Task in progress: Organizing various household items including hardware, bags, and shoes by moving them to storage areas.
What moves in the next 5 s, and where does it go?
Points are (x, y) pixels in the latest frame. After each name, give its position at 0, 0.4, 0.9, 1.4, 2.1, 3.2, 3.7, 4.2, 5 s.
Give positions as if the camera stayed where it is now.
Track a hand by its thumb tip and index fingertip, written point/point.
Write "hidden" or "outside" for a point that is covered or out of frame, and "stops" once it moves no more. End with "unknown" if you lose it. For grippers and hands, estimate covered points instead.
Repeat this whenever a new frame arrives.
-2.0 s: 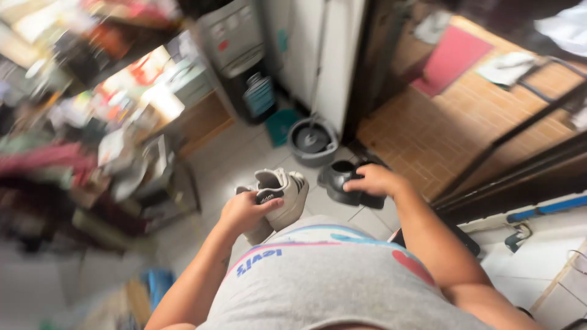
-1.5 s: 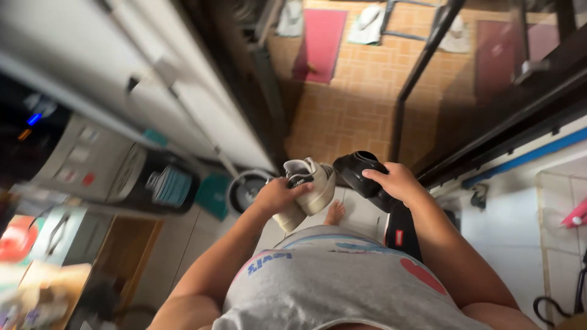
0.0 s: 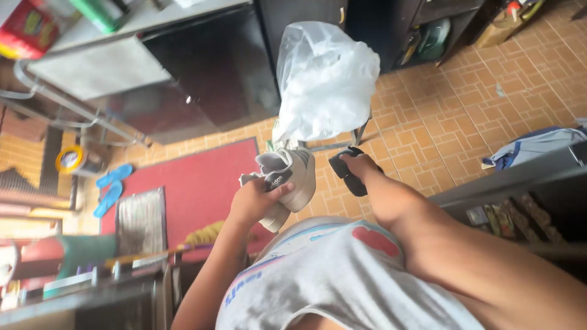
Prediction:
white sneaker with black stripes: (294, 177) (351, 73) (463, 36) outside outside outside outside stops
white sneaker with black stripes: (266, 205) (312, 106) (417, 54) (476, 8) outside outside outside stops
pair of black shoes: (349, 171) (402, 119) (483, 109) (561, 51) outside outside outside outside outside
left hand: (292, 187)/(275, 188) (346, 51)/(338, 60) (473, 4)/(457, 12) outside outside outside outside outside outside
right hand: (341, 155)/(350, 163) (399, 101)/(406, 115) (479, 95)/(489, 112) (558, 47)/(562, 63) outside outside outside outside outside

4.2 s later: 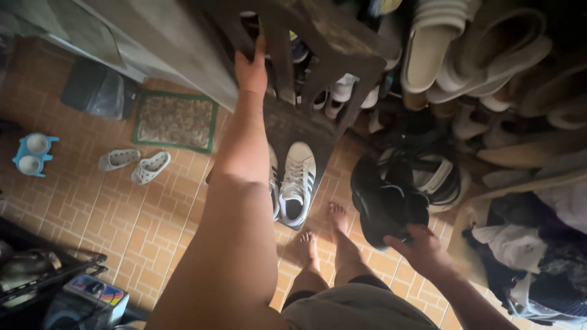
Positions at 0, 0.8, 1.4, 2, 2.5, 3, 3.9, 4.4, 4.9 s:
white sneaker with black stripes: (296, 183) (296, 183) (296, 183) (296, 183) (296, 183) (296, 183) (248, 223) (265, 208) (305, 160)
white sneaker with black stripes: (272, 183) (272, 183) (272, 183) (272, 183) (272, 183) (272, 183) (228, 233) (250, 208) (271, 184)
pair of black shoes: (387, 200) (341, 198) (304, 189) (287, 174) (294, 110) (294, 81) (287, 87) stops
dark wooden chair: (293, 115) (239, 167) (223, 161) (210, 161) stops
left hand: (261, 43)/(250, 44) (169, 134)/(162, 130) (136, 134)/(121, 134) (203, 169)/(178, 165) (277, 206)/(268, 191) (283, 218)/(276, 202) (253, 257)/(235, 251) unknown
right hand: (388, 242)/(406, 230) (343, 237)/(357, 220) (307, 227)/(322, 213) (290, 193)/(303, 182) (290, 134)/(300, 124) (294, 91)/(292, 76) (274, 244)/(266, 238) (290, 227)/(289, 218) (316, 159)/(319, 151)

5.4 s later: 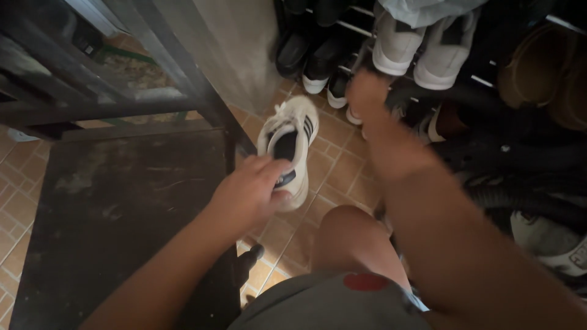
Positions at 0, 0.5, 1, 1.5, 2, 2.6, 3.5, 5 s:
white sneaker with black stripes: (367, 64) (371, 66) (378, 69) (390, 73) (390, 73) hidden hidden hidden
white sneaker with black stripes: (288, 149) (335, 75) (353, 77) (360, 89) (364, 86) (364, 86) hidden hidden
pair of plain white shoes: (420, 48) (420, 48) (420, 48) (395, 49) (372, 29) (372, 29) hidden hidden
left hand: (287, 196)/(289, 163) (319, 115)/(330, 99) (352, 78)/(352, 63) (349, 125)/(352, 106) (305, 184)/(312, 162) outside unknown
right hand: (349, 87)/(360, 82) (362, 96)/(365, 94) (357, 113)/(363, 110) (396, 62)/(421, 29) (353, 78)/(396, 47) outside/(405, 241) unknown

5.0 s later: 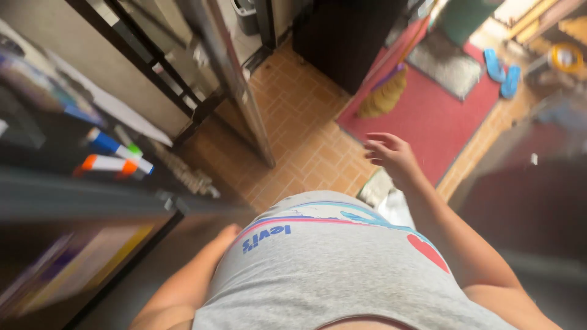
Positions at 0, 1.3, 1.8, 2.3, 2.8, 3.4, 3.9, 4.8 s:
left hand: (248, 230)/(245, 228) (215, 27)/(217, 31) outside outside outside outside outside outside
right hand: (373, 142)/(369, 137) outside outside outside outside outside outside outside

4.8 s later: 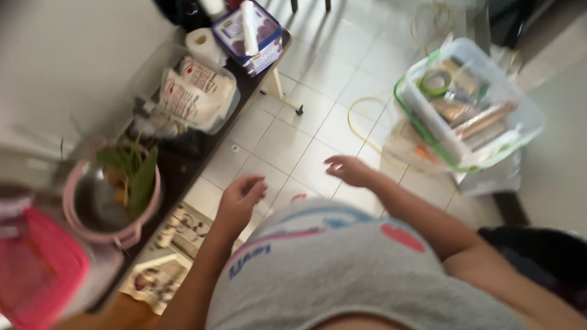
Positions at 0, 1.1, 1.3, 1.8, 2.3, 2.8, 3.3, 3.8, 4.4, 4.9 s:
left hand: (260, 187)/(263, 181) outside outside outside outside outside outside outside outside outside
right hand: (329, 175)/(328, 167) outside outside/(439, 4) outside/(478, 3) outside outside outside outside outside outside

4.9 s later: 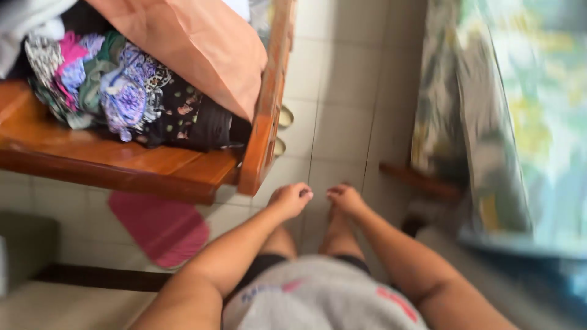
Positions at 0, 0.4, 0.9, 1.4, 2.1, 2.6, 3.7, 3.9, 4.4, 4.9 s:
pair of cream clogs: (282, 130) (282, 130) (280, 126) (286, 129) (282, 286) outside outside outside outside outside
left hand: (312, 192)/(309, 189) (306, 155)/(302, 155) (285, 150)/(285, 147) (300, 140)/(300, 132) (302, 229)/(297, 222) (149, 320)/(139, 319) outside outside outside outside
right hand: (330, 191)/(331, 187) (306, 133)/(304, 127) (295, 131)/(290, 126) (307, 128)/(306, 126) (306, 224)/(295, 217) outside/(136, 312) outside outside outside outside

